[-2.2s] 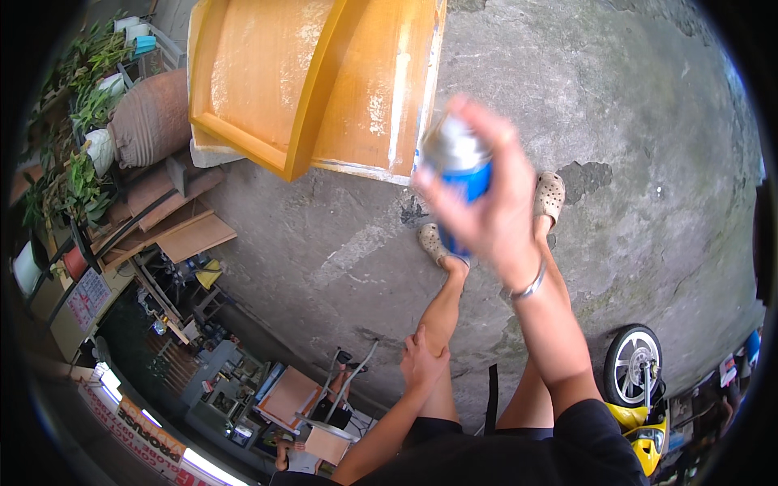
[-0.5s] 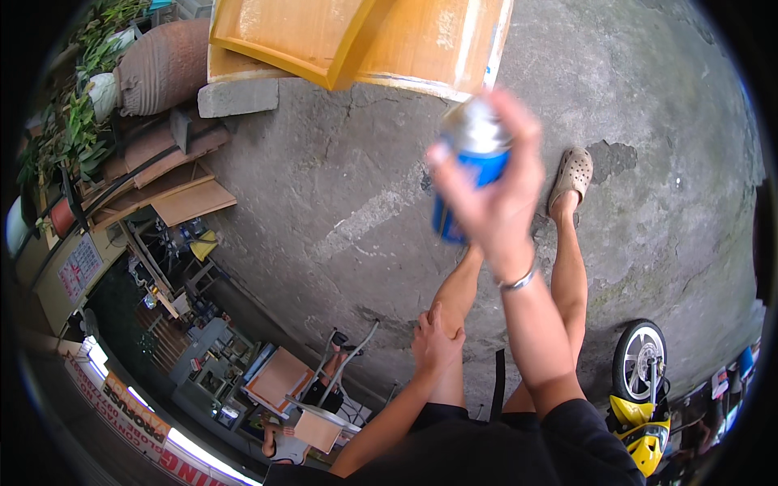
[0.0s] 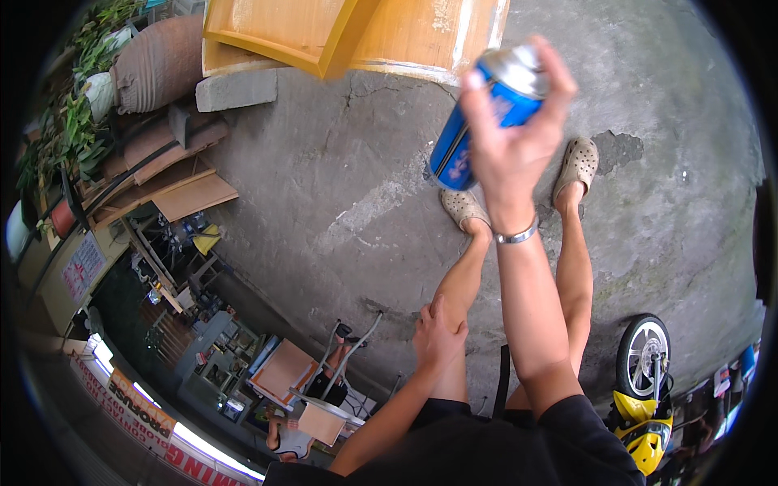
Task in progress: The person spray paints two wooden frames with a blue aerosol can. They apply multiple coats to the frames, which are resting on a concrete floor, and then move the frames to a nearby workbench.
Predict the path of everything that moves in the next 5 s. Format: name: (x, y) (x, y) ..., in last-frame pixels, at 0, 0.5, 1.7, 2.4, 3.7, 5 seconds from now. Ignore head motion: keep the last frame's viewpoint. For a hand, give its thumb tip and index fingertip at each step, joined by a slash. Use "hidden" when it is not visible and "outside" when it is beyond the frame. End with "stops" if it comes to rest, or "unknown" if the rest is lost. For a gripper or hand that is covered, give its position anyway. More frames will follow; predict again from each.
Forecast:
blue aerosol spray can: (486, 118) (391, 264) (572, 57) hidden (336, 281) hidden
left hand: (461, 325)/(439, 296) (457, 320)/(438, 299) (456, 311)/(421, 272) (444, 308)/(414, 269) (450, 309)/(420, 271) (457, 305)/(422, 267)
right hand: (461, 83)/(527, 46) (365, 288)/(369, 228) (523, 2)/outside unknown

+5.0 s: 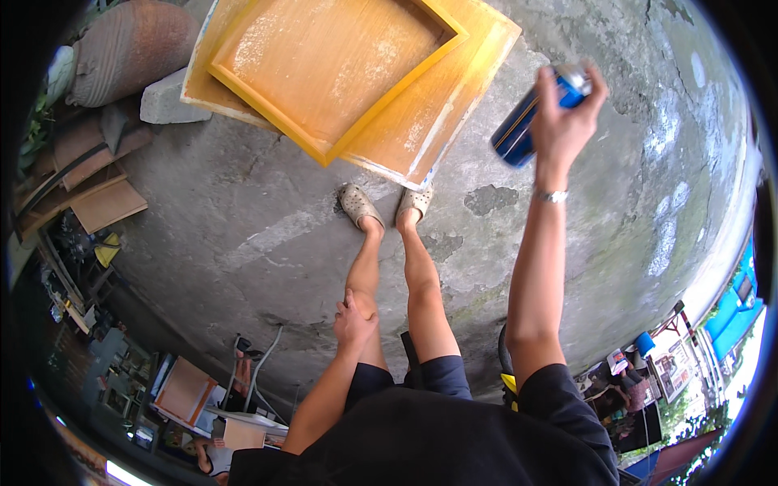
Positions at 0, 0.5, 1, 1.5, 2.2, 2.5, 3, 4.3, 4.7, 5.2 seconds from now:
blue aerosol spray can: (539, 118) (369, 270) (422, 263) (240, 279) (296, 66) (222, 159) (297, 34) (244, 98) outside (220, 194)
left hand: (374, 315)/(346, 289) (355, 309)/(326, 285) (305, 314)/(290, 296) (242, 293)/(236, 283) (265, 289)/(235, 263) (258, 285)/(234, 262) (258, 287)/(236, 263) (255, 282)/(237, 265) (248, 279)/(236, 268) (159, 130)/(167, 128)
right hand: (541, 71)/(578, 64) (352, 270)/(363, 227) (457, 234)/(484, 201) (243, 239)/(297, 195) (305, 19)/(359, 2) (210, 142)/(243, 100) outside (232, 80)/(276, 42) outside (209, 187)/(233, 138)

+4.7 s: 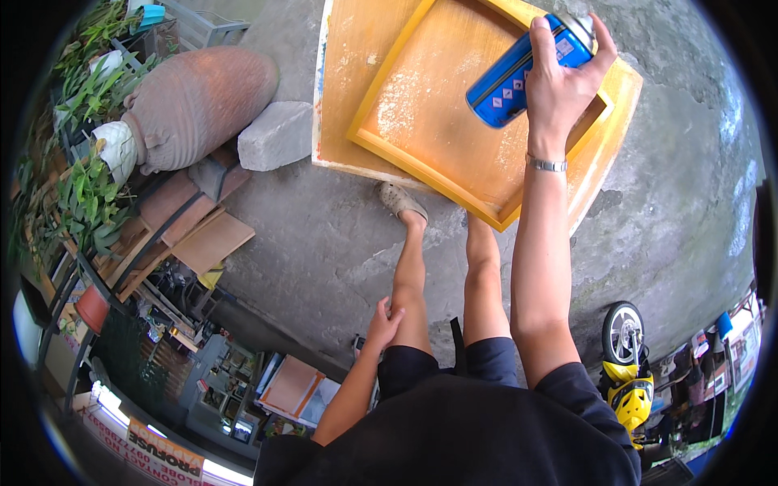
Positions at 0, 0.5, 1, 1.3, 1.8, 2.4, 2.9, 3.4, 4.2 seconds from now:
blue aerosol spray can: (529, 73) (426, 282) (483, 309) (492, 322) (605, 329) (691, 318) (680, 322) (654, 321) (666, 283)
yellow wooden frame: (477, 102) (477, 102) (475, 100) (466, 102) (452, 102) (464, 103) (480, 100) (471, 115) (471, 115)
paint-stained wooden board: (472, 104) (472, 104) (464, 98) (449, 104) (459, 112) (464, 127) (480, 126) (482, 145) (482, 145)
left hand: (402, 309)/(385, 297) (285, 189)/(290, 182) (321, 80)/(328, 82) (319, 125)/(327, 126) (365, 196)/(369, 189) (409, 213)/(413, 198) (434, 212)/(431, 203) (445, 239)/(447, 229) (531, 325)/(576, 342)
right hand: (530, 19)/(583, 19) (406, 272)/(428, 229) (482, 290)/(526, 266) (488, 306)/(531, 282) (602, 317)/(639, 292) (711, 323)/(724, 315) (702, 325)/(713, 315) (677, 317)/(690, 302) (686, 267)/(698, 248)

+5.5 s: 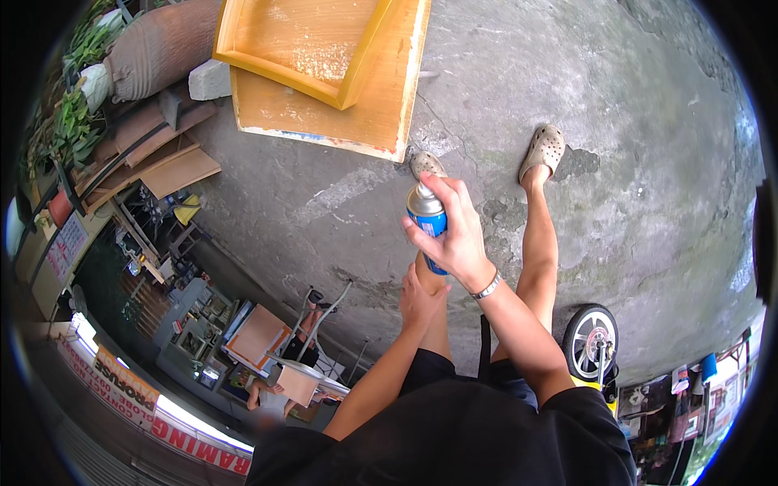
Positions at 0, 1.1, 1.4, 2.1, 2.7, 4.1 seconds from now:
blue aerosol spray can: (430, 227) (479, 119) (556, 3) (557, 13) (541, 49) (557, 31)
right hand: (413, 218)/(430, 175) (453, 96)/(491, 53) outside outside (508, 10)/outside outside

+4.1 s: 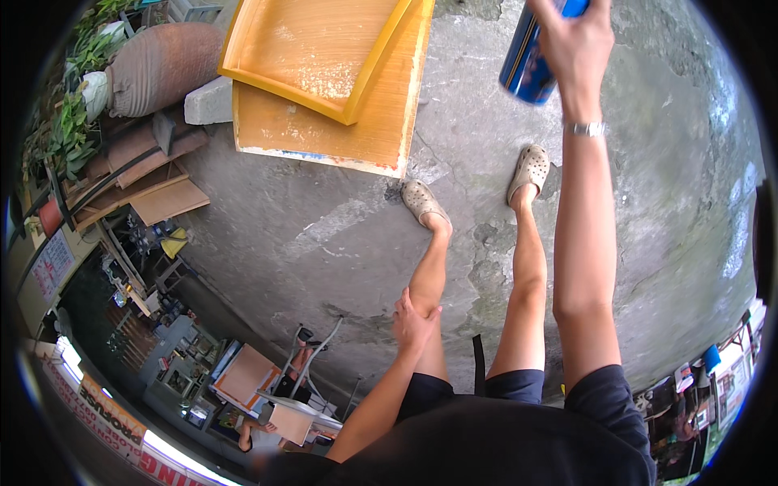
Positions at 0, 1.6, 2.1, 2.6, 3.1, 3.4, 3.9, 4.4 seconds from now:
blue aerosol spray can: (541, 44) (481, 127) (400, 256) (467, 136) (452, 168) (532, 31) (475, 177) (544, 24)
right hand: outside (469, 84)/(520, 63) (379, 243)/(395, 201) (453, 105)/(496, 75) (426, 149)/(452, 105) (519, 1)/outside (446, 166)/(464, 108) outside

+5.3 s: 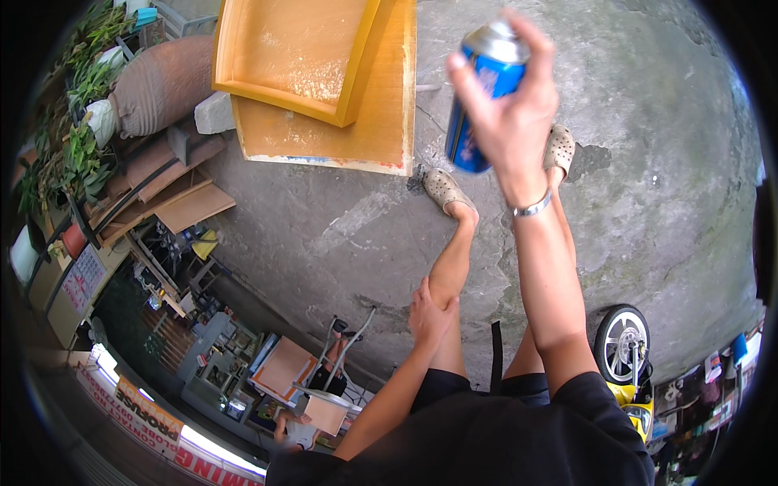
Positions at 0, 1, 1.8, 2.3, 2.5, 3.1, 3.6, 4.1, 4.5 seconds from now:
blue aerosol spray can: (484, 97) (489, 109) (488, 111) (410, 258) (461, 153) (414, 279) outside (428, 183) (457, 144)
right hand: (451, 73)/(498, 26) (461, 80)/(513, 41) (462, 81)/(511, 45) (401, 258)/(400, 212) (432, 134)/(465, 80) (401, 284)/(400, 234) unknown

